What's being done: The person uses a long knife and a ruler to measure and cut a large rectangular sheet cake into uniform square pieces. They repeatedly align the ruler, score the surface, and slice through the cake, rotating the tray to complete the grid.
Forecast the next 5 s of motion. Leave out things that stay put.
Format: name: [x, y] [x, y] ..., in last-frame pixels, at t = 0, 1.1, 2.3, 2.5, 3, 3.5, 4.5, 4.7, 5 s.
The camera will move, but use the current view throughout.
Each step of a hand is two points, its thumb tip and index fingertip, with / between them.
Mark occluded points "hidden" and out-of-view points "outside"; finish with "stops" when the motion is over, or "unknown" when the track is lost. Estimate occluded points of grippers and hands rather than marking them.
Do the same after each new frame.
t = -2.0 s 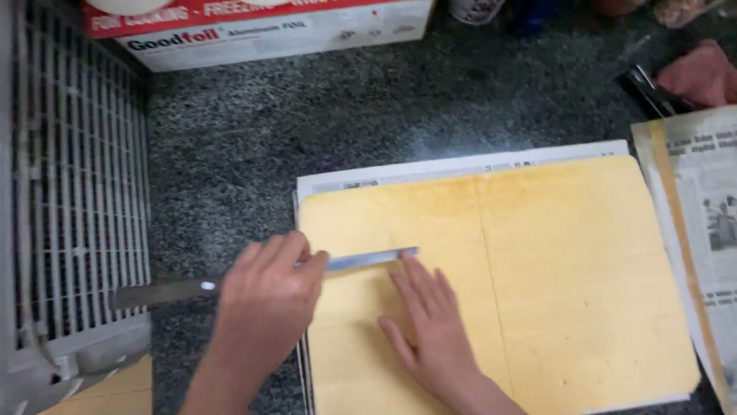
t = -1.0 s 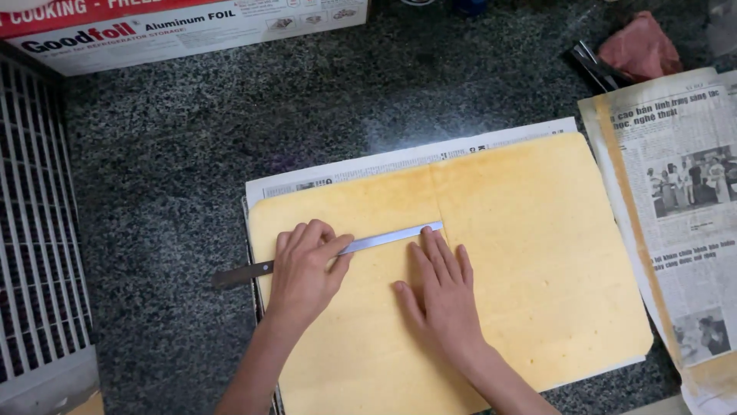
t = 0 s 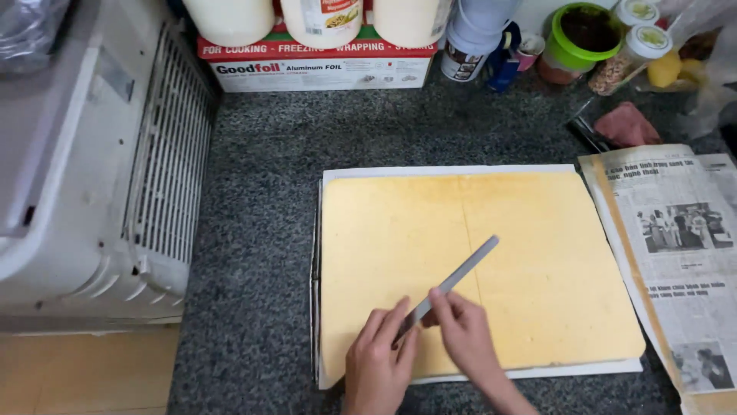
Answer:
long knife with dark handle: [420, 311] [402, 258] [402, 260] [403, 260] [403, 264] [403, 260] [403, 265] [403, 278] [403, 278]
left hand: [415, 331]/[409, 299] [408, 323]/[404, 324] [409, 321]/[408, 323] [409, 321]/[408, 322] [413, 330]/[412, 331] [408, 318]/[409, 319] [416, 323]/[412, 322] [413, 339]/[410, 339] [412, 331]/[413, 329]
right hand: [433, 292]/[424, 316] [406, 274]/[402, 241] [406, 273]/[401, 244] stops

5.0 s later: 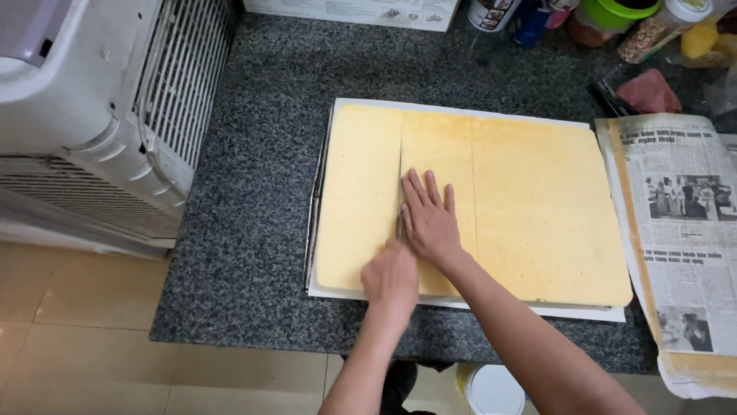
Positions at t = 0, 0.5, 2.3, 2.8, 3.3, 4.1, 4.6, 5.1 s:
long knife with dark handle: [400, 203] [397, 238] hidden [269, 300] [248, 228] [366, 225] [303, 150] [301, 133]
left hand: [402, 252]/[402, 254] [399, 294]/[393, 302] unknown
right hand: [403, 207]/[402, 180] [401, 218]/[408, 187] [415, 241]/[430, 210] [561, 257]/[541, 276] [662, 290]/[632, 300] [466, 188]/[448, 207] [381, 153]/[359, 163] [354, 167]/[365, 136]

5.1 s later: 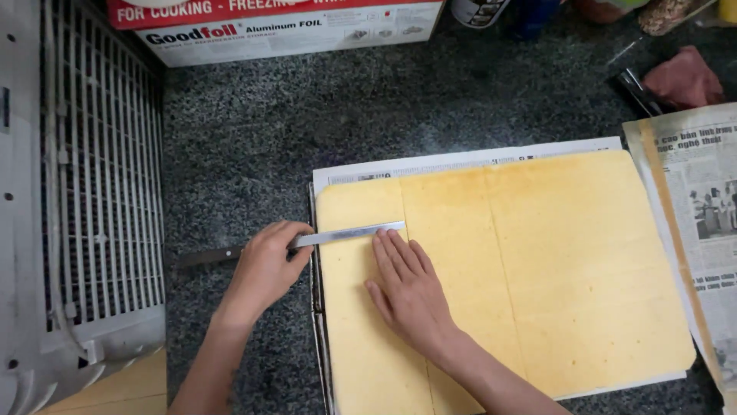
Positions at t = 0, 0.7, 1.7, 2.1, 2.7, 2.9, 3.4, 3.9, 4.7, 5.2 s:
long knife with dark handle: [293, 242] [295, 242] [295, 243] [296, 242] [406, 265] [466, 243] [473, 228] [470, 227] [555, 233] [561, 220]
left hand: [308, 247]/[312, 237] [311, 246]/[318, 236] [312, 244]/[317, 239] [314, 245]/[316, 239] [426, 268]/[429, 262] [481, 247]/[487, 240] [490, 231]/[491, 224] [489, 230]/[489, 222] [574, 240]/[579, 227] [577, 224]/[578, 213]
right hand: [369, 281]/[374, 238] [369, 278]/[377, 238] [368, 279]/[377, 239] [368, 277]/[377, 237] [498, 301]/[502, 259] [552, 280]/[560, 241] [553, 257]/[558, 220] [552, 254]/[558, 220] [620, 276]/[634, 238] [624, 252]/[639, 219]

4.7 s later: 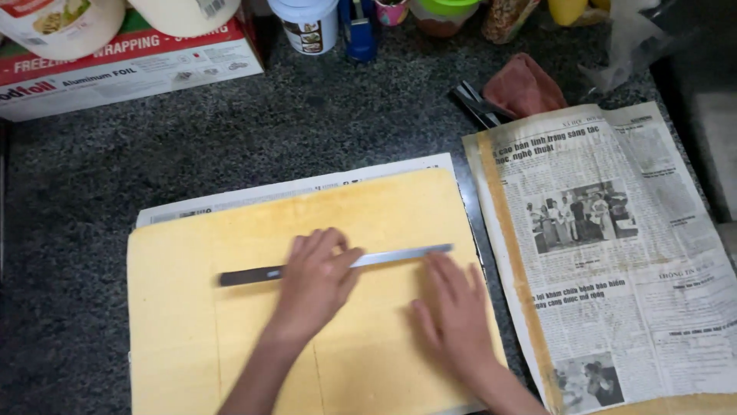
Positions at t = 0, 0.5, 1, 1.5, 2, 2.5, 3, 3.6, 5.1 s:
long knife with dark handle: [336, 264] [371, 246] [364, 248] [381, 388] [412, 394] [400, 299] [401, 279] [401, 286] [400, 287]
left hand: [359, 269]/[363, 256] [388, 249]/[389, 238] [386, 252]/[388, 240] [395, 402]/[390, 379] outside [412, 383]/[410, 382] [417, 350]/[410, 348] [419, 355]/[416, 355] [413, 359]/[417, 355]
right hand: [417, 303]/[427, 263] [433, 276]/[447, 240] [434, 274]/[446, 240] [410, 361]/[410, 389] [430, 368]/[437, 388] [414, 317]/[409, 285] [411, 318]/[402, 276] stops

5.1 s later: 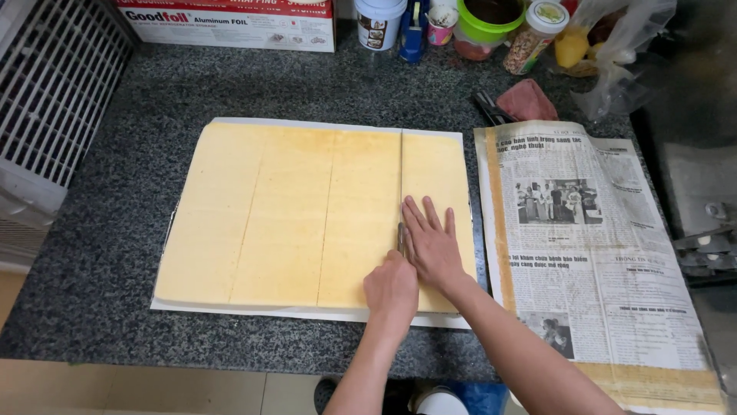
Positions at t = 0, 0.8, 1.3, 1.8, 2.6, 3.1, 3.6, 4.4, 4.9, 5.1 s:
long knife with dark handle: [401, 209] [402, 214] [402, 209] [401, 215] [401, 244] [402, 262] [401, 269] [398, 350] [381, 407] [419, 377]
left hand: [398, 268]/[401, 272] [403, 276]/[402, 281] [403, 265]/[404, 268] [404, 275]/[404, 278] [401, 318]/[400, 312] [405, 329]/[404, 328] [403, 342]/[399, 338] outside outside outside
right hand: [405, 231]/[400, 205] [406, 232]/[401, 206] [406, 233]/[401, 207] [405, 232]/[401, 207] [405, 234]/[404, 205] [403, 239]/[405, 209] [402, 245]/[408, 214] [405, 250]/[414, 218] [450, 348]/[448, 370] outside

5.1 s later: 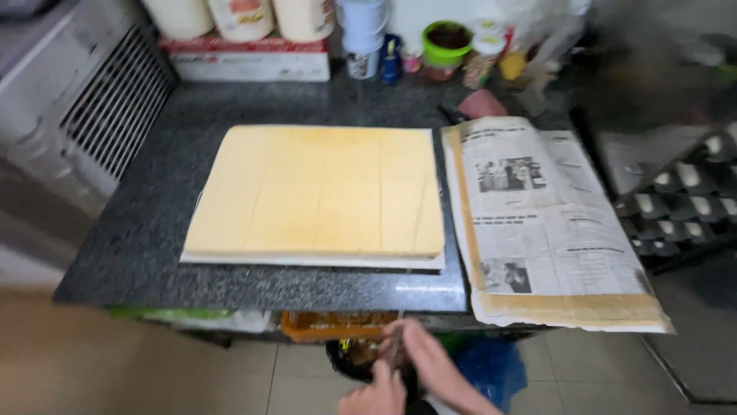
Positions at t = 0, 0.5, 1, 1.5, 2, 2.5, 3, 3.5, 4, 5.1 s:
long knife with dark handle: [403, 309] [514, 223] [518, 239] [518, 239] [518, 239] [518, 239] [518, 239] [518, 239] [512, 237] [208, 195]
yellow sheet cake on paper-lined tray: [321, 189] [321, 189] [321, 189] [321, 189] [321, 189] [321, 189] [318, 207] [300, 216] [282, 225] [255, 196]
left hand: [391, 363]/[381, 377] [404, 323]/[395, 302] [386, 230]/[376, 200] [115, 244]/[133, 241] [4, 292]/[20, 293] [200, 202]/[210, 216] [209, 204]/[214, 219] unknown
right hand: [408, 328]/[384, 332] [521, 267]/[527, 268] [439, 182]/[401, 180] [183, 260]/[150, 257] [71, 288]/[62, 247] [453, 267]/[455, 269] [463, 278]/[452, 290] [400, 219]/[400, 227] [521, 277]/[541, 278] [171, 264]/[171, 251]

